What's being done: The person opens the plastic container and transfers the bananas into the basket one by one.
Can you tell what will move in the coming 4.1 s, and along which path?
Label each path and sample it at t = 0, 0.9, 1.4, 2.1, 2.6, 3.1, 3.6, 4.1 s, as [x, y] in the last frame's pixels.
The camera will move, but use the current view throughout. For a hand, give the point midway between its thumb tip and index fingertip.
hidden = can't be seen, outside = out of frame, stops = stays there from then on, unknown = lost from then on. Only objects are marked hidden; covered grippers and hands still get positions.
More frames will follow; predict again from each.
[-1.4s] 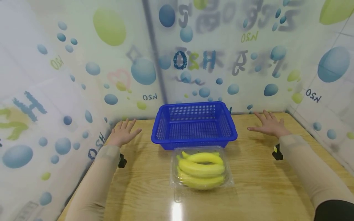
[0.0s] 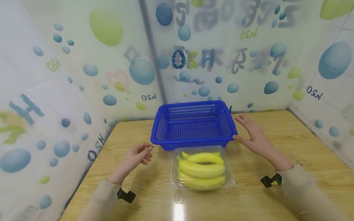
left hand: [150, 147] [169, 161] [168, 165] [169, 167] [170, 169] stops
right hand: [231, 128] [192, 168] [177, 176] unknown

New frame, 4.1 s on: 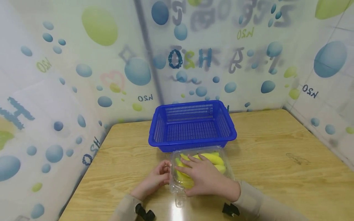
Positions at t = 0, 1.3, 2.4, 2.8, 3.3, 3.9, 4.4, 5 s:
clear plastic clamshell container: [201, 169] [201, 170] [202, 169] [202, 170] [203, 171] [202, 174] [202, 177] [201, 180]
yellow banana: [196, 172] [196, 172] [196, 172] [196, 172] [196, 172] [199, 177] [201, 181] [200, 189]
right hand: [177, 180] [177, 180] [178, 177] [183, 177] [189, 169] [194, 164] [198, 158] [204, 143]

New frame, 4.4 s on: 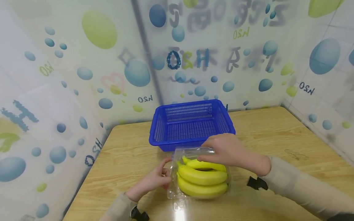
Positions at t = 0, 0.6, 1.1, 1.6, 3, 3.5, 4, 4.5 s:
yellow banana: [201, 177] [199, 185] [191, 194] [180, 193] [171, 178] [171, 175] stops
left hand: [169, 170] [170, 172] [167, 169] [165, 164] [161, 154] [163, 152] [164, 148] [164, 146]
right hand: [197, 155] [203, 141] [213, 138] [225, 147] [235, 169] stops

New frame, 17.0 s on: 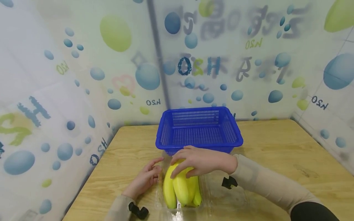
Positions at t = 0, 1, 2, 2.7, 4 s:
yellow banana: [180, 176] [183, 162] [182, 145] [179, 137] [176, 130]
right hand: [176, 178] [179, 162] [179, 145] [177, 136] [173, 128]

